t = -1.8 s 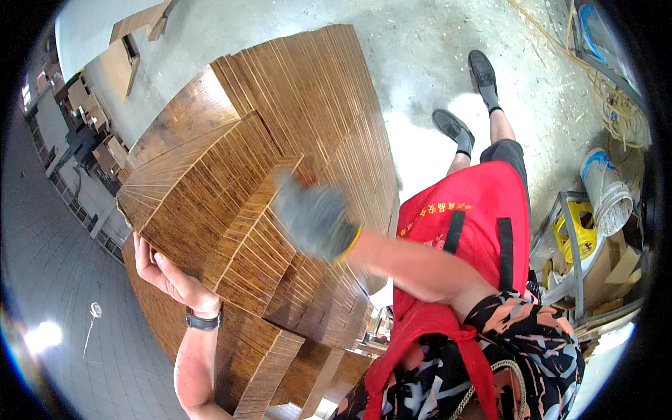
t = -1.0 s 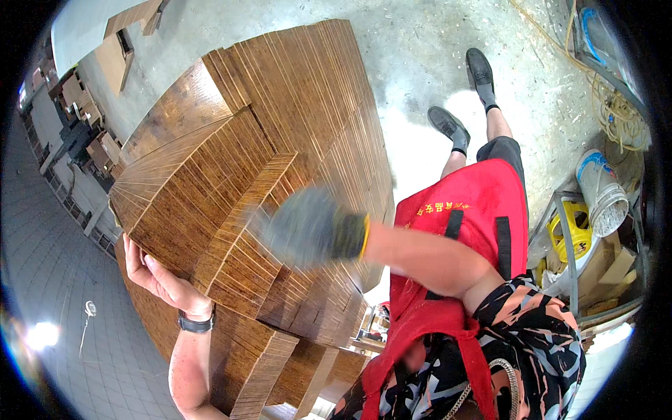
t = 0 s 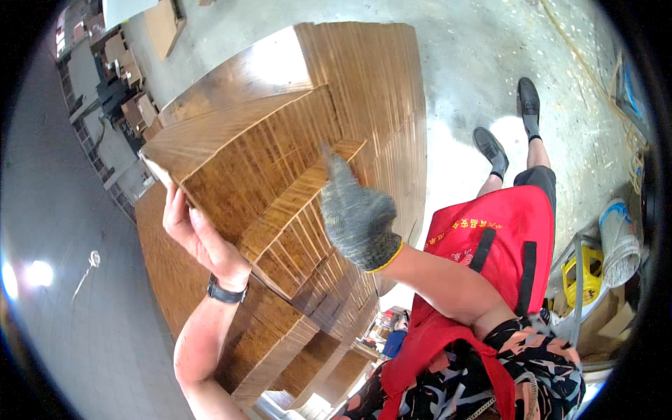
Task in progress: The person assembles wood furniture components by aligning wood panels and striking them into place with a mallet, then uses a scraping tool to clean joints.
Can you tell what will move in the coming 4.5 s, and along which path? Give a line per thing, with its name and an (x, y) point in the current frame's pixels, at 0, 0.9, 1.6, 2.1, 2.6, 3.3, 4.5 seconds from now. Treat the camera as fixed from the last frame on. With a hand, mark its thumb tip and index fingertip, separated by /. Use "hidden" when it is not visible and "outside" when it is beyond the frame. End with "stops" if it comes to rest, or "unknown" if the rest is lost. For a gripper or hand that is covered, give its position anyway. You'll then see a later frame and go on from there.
small flat metal scraper blade: (328, 153) (248, 322) (325, 246) (348, 174) (371, 147) (361, 140) (331, 149)
left hand: (191, 214)/(178, 189) (199, 215)/(186, 191) (199, 231)/(186, 208) (192, 226)/(178, 201) (193, 229)/(179, 203) (188, 228)/(176, 205) (187, 218)/(173, 196)
right hand: (287, 261)/(277, 243) (290, 321)/(258, 293) (319, 336)/(300, 319) (365, 180)/(348, 166) (385, 158)/(368, 145) (374, 152)/(372, 143) (290, 227)/(285, 210)

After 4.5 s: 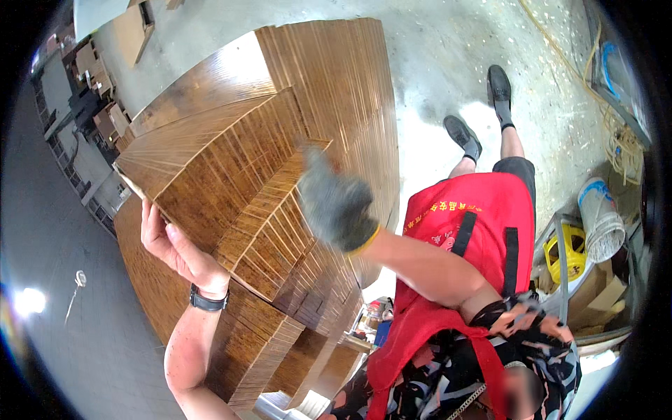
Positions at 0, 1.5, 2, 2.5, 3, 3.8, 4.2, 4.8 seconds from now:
small flat metal scraper blade: (304, 146) (606, 141) (612, 167) (612, 109) (633, 108) (635, 111) (640, 136) (567, 59)
left hand: (167, 229)/(151, 207) (314, 176)/(296, 170) (327, 148)/(329, 143) (325, 160)/(325, 150) (320, 157)/(319, 147) (334, 139)/(336, 131) (342, 139)/(343, 132) (253, 305)/(234, 297)
right hand: (270, 228)/(264, 211) (603, 162)/(605, 150) (611, 188)/(609, 177) (614, 134)/(609, 120) (633, 126)/(627, 121) (639, 129)/(632, 119) (639, 146)/(635, 140) (580, 93)/(571, 84)

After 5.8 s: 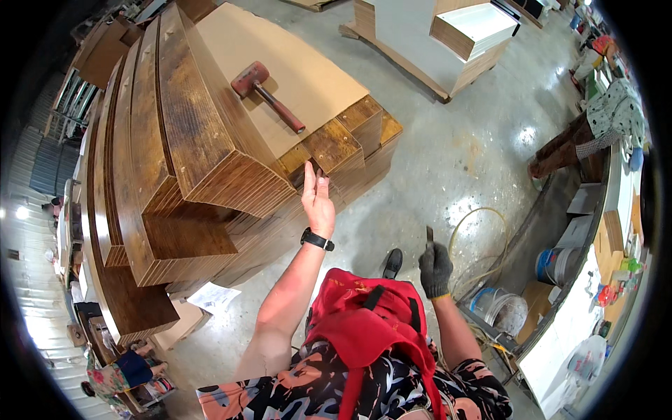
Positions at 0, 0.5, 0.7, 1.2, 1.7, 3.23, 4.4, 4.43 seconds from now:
small flat metal scraper blade: (429, 237) (379, 170) (355, 141) (356, 142) hidden (421, 232) (376, 197) (376, 197)
left hand: (321, 177)/(307, 163) (317, 178)/(315, 169) (322, 177)/(318, 168) (330, 186)/(326, 166) (322, 187)/(319, 173) (324, 179)/(315, 162) stops
right hand: (428, 250)/(428, 247) (364, 142)/(366, 142) (352, 143)/(357, 148) (352, 146)/(356, 153) (348, 150)/(350, 156) (416, 241)/(425, 226) (378, 200)/(376, 198) (378, 199)/(376, 196)

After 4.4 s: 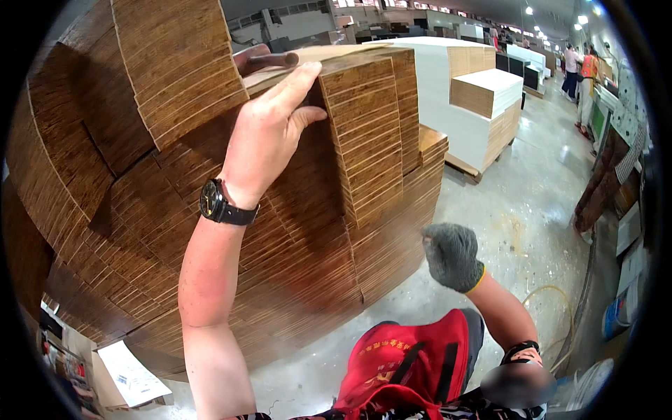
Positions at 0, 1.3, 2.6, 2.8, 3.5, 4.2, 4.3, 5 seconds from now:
small flat metal scraper blade: (426, 237) (423, 131) hidden hidden hidden hidden hidden hidden
red rubber mallet: (261, 60) (261, 60) (261, 60) (261, 60) (287, 61) outside outside (421, 128)
left hand: (319, 110)/(318, 67) (333, 192)/(304, 139) (350, 190)/(326, 117) (347, 191)/(322, 117) (352, 186)/(326, 112) (351, 184)/(326, 114) (354, 184)/(328, 113) (319, 165)/(330, 114)
right hand: (429, 242)/(426, 232) (410, 151)/(418, 134) (361, 41)/(363, 41) (353, 23)/(357, 25) (273, 64)/(288, 61) outside outside (395, 165)/(409, 151)

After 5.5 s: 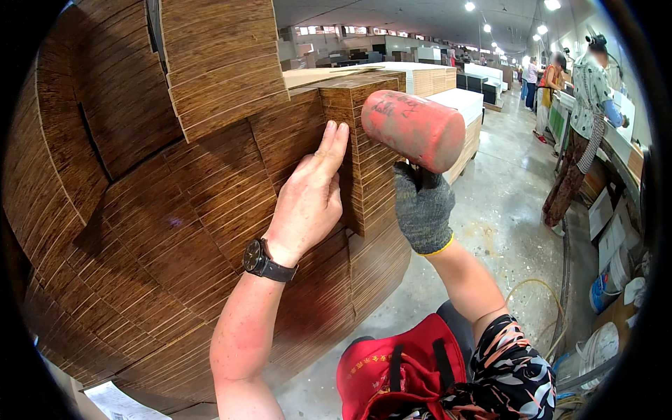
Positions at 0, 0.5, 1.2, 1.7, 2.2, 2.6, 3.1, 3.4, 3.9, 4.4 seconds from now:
red rubber mallet: (415, 140) (412, 135) (421, 125) (421, 117) (461, 91) (348, 11) (297, 65) (299, 58) (288, 46) (300, 65)
right hand: (401, 170)/(408, 157) (400, 168)/(406, 158) (402, 157)/(410, 148) (405, 150)/(414, 139) (438, 121)/(446, 112) (325, 36)/(329, 35) (284, 73)/(282, 72) (286, 74)/(273, 75) (293, 73)/(298, 67) (350, 67)/(357, 66)

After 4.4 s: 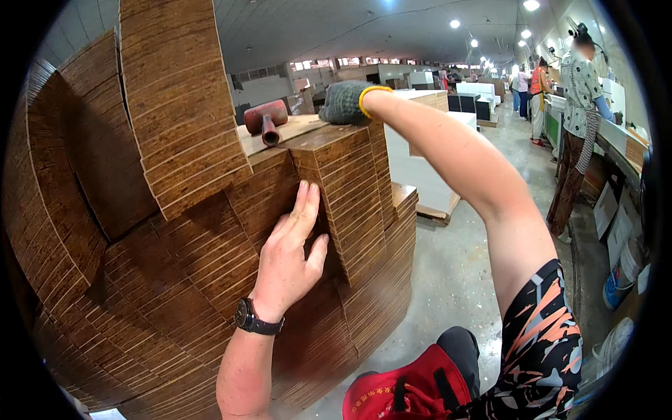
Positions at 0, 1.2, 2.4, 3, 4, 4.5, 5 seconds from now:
small flat metal scraper blade: hidden hidden (279, 167) hidden (362, 282) (371, 287) hidden
left hand: (319, 239)/(315, 186) (296, 265)/(296, 234) (175, 200)/(179, 179) (168, 202)/(181, 178) (171, 216)/(156, 195) (179, 221)/(161, 198) (175, 224)/(160, 201)
right hand: (327, 116)/(336, 113) (420, 217)/(406, 203) (244, 197)/(261, 134) (239, 174)/(257, 161) (378, 290)/(369, 276) (372, 291)/(377, 283) (374, 248)/(359, 237)

